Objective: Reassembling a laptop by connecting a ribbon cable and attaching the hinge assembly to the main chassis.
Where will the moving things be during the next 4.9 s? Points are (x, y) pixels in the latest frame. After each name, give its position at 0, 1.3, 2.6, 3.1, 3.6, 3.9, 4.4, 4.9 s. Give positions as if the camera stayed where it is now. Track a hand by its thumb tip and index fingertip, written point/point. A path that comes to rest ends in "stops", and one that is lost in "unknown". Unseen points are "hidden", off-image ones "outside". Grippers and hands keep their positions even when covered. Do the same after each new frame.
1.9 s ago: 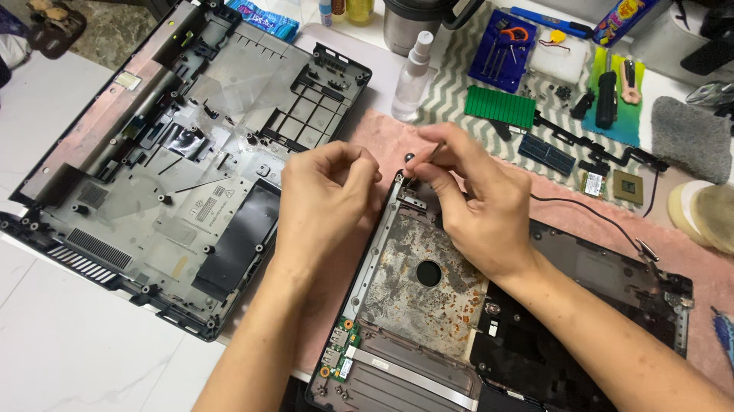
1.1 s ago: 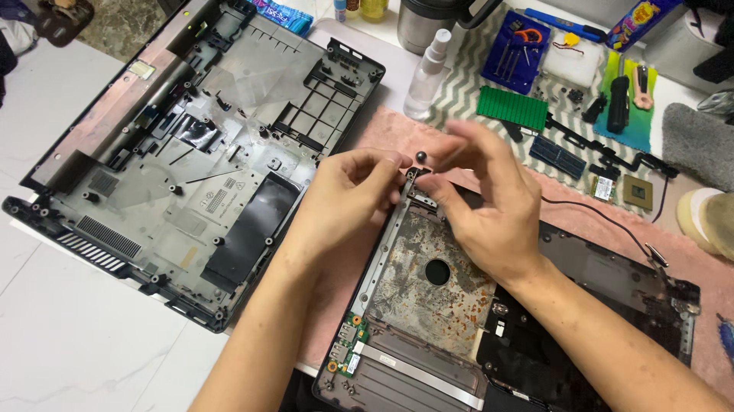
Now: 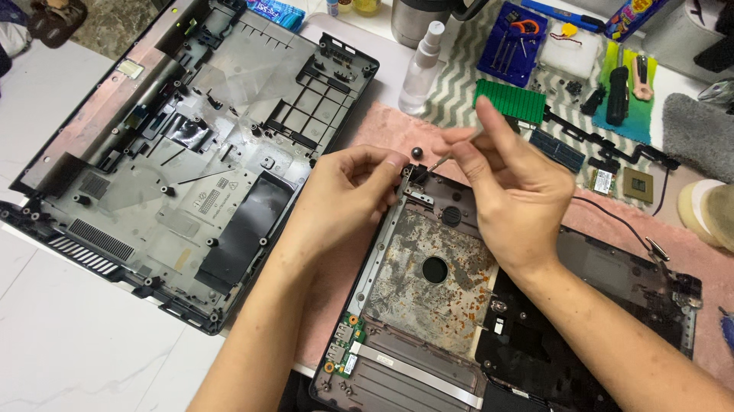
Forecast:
thin silver precision screwdriver: (454, 149) (670, 220) (437, 152) (434, 153) (435, 177) (437, 173) (440, 165) (603, 216)
left hand: (403, 165)/(410, 176) (361, 201)/(409, 168) (409, 215)/(406, 194) (406, 212)/(408, 187) (417, 211)/(410, 194) (412, 229)/(412, 193) (409, 214)/(413, 189) (409, 196)/(410, 187)
right hand: (457, 154)/(483, 110) (699, 225)/(715, 164) (426, 164)/(441, 143) (426, 162)/(429, 139) (438, 165)/(415, 134) (424, 164)/(425, 133) (433, 167)/(427, 123) (479, 182)/(479, 130)

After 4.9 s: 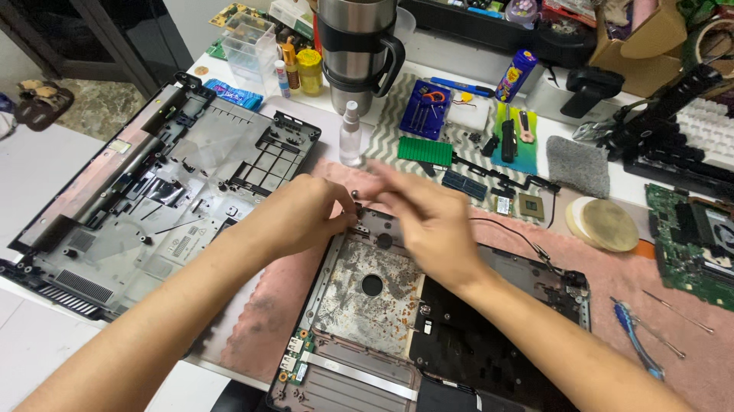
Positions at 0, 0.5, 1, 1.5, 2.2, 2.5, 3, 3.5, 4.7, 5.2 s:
thin silver precision screwdriver: (479, 222) (591, 247) (617, 275) (616, 285) (606, 289) (605, 290) (610, 284) (656, 266) (601, 291) (601, 291)
left hand: (350, 225)/(352, 219) (385, 204)/(375, 225) (446, 156)/(436, 137) (476, 138)/(463, 128) (469, 163)/(455, 143) (463, 157)/(456, 132) (463, 145)/(456, 128) (457, 187)/(449, 186) outside/(296, 352) outside/(288, 352)
right hand: (386, 204)/(373, 167) (605, 253)/(614, 220) (642, 282)/(660, 254) (634, 285)/(651, 263) (626, 293)/(644, 267) (623, 291)/(633, 267) (627, 282)/(641, 263) (662, 263)/(664, 248) outside outside

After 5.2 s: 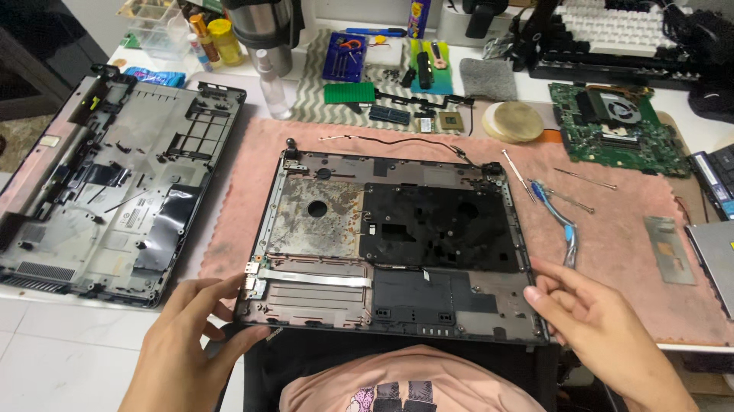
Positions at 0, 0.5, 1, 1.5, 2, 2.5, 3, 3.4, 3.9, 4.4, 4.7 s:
laptop chassis with hinged screen: (390, 240) (388, 242) (386, 241) (399, 241) (399, 224) (405, 217) (392, 238) (379, 229) (386, 231) stops
flat ribbon cable: (315, 278) (315, 278) (315, 278) (315, 278) (315, 278) (315, 278) (315, 278) (315, 278) (274, 268) (288, 271) (290, 273)
left hand: (266, 337)/(249, 282) (276, 334)/(242, 289) (263, 326)/(230, 279) (293, 322)/(299, 301) (313, 262)/(296, 249) (311, 237)/(292, 230) (307, 313)/(298, 306) (255, 292)/(231, 284) (254, 296)/(233, 269) (239, 283)/(230, 277) (235, 281)/(225, 280)
right hand: (532, 297)/(527, 271) (528, 304)/(523, 273) (534, 299)/(528, 270) (556, 295)/(539, 266) (501, 328)/(535, 346) (499, 327)/(506, 318) unknown

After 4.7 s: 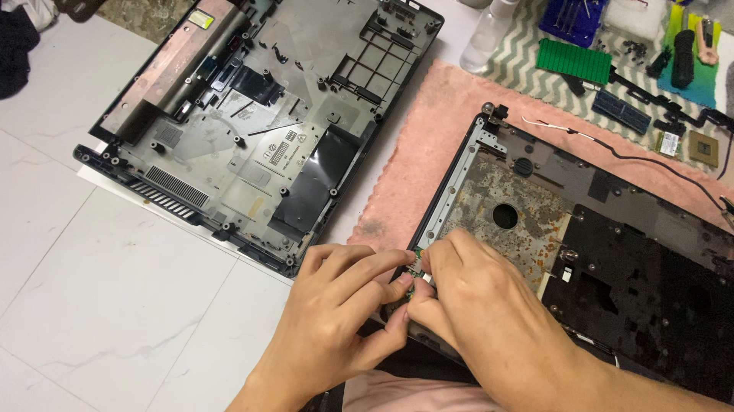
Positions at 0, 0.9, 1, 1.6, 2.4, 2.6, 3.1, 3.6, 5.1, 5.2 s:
flat ribbon cable: (428, 277) (429, 279) (428, 279) (450, 288) (472, 336) (475, 334) (659, 371) outside outside outside
left hand: (408, 303)/(399, 299) (407, 300)/(399, 301) (409, 300)/(399, 302) (417, 306)/(429, 281) (432, 313)/(443, 302) (459, 325)/(465, 320) (663, 368)/(647, 347) outside outside outside
right hand: (419, 296)/(432, 287) (421, 297)/(433, 289) (420, 296)/(433, 288) (434, 297)/(444, 286) (481, 332)/(479, 313) (474, 365)/(473, 324) (664, 407)/outside outside outside outside

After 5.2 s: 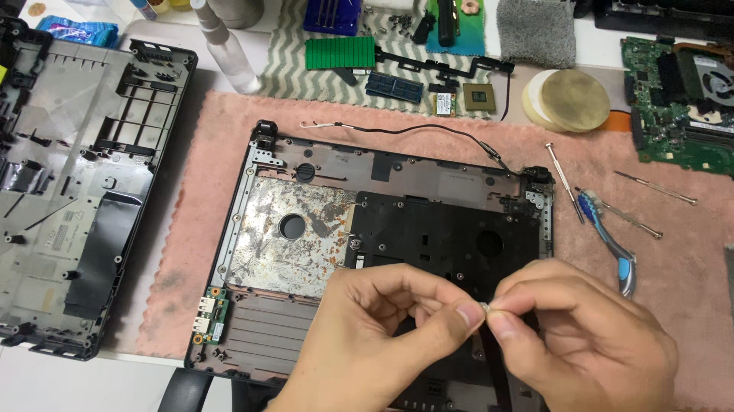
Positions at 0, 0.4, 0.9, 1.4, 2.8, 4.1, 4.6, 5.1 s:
flat ribbon cable: (494, 355) (482, 355) (485, 371) (481, 367) (471, 348) (465, 379) (481, 319) (484, 321)
left hand: (474, 313)/(477, 317) (470, 316)/(470, 324) (480, 336)/(481, 350) (479, 335)/(480, 351) (463, 323)/(467, 336) (472, 344)/(473, 345) (469, 344)/(469, 317) (478, 341)/(475, 315)
right hand: (491, 314)/(501, 319) (502, 317)/(499, 318) (489, 326)/(477, 326) (484, 332)/(470, 323) (483, 327)/(471, 327) (489, 342)/(494, 352) (497, 321)/(484, 309) (501, 326)/(494, 319)

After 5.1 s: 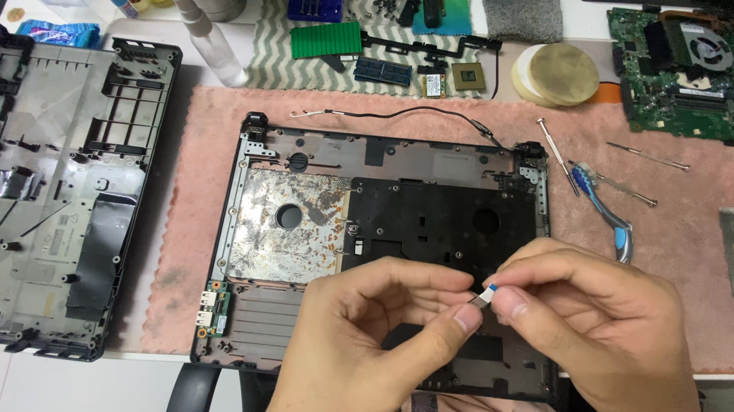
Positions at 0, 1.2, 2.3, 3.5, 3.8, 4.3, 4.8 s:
flat ribbon cable: (483, 299) (470, 316) (479, 312) (487, 351) (480, 346) (477, 359) (460, 373)
left hand: (477, 317)/(473, 293) (478, 308)/(478, 347) (477, 311)/(488, 330) (467, 314)/(463, 310) (460, 326)/(464, 318) (467, 338)/(465, 336) (457, 359)/(460, 351)
right hand: (500, 304)/(493, 297) (490, 313)/(475, 306) (487, 317)/(473, 305) (481, 324)/(465, 278) (483, 322)/(477, 305) (489, 339)/(487, 326) (483, 344)/(476, 339)

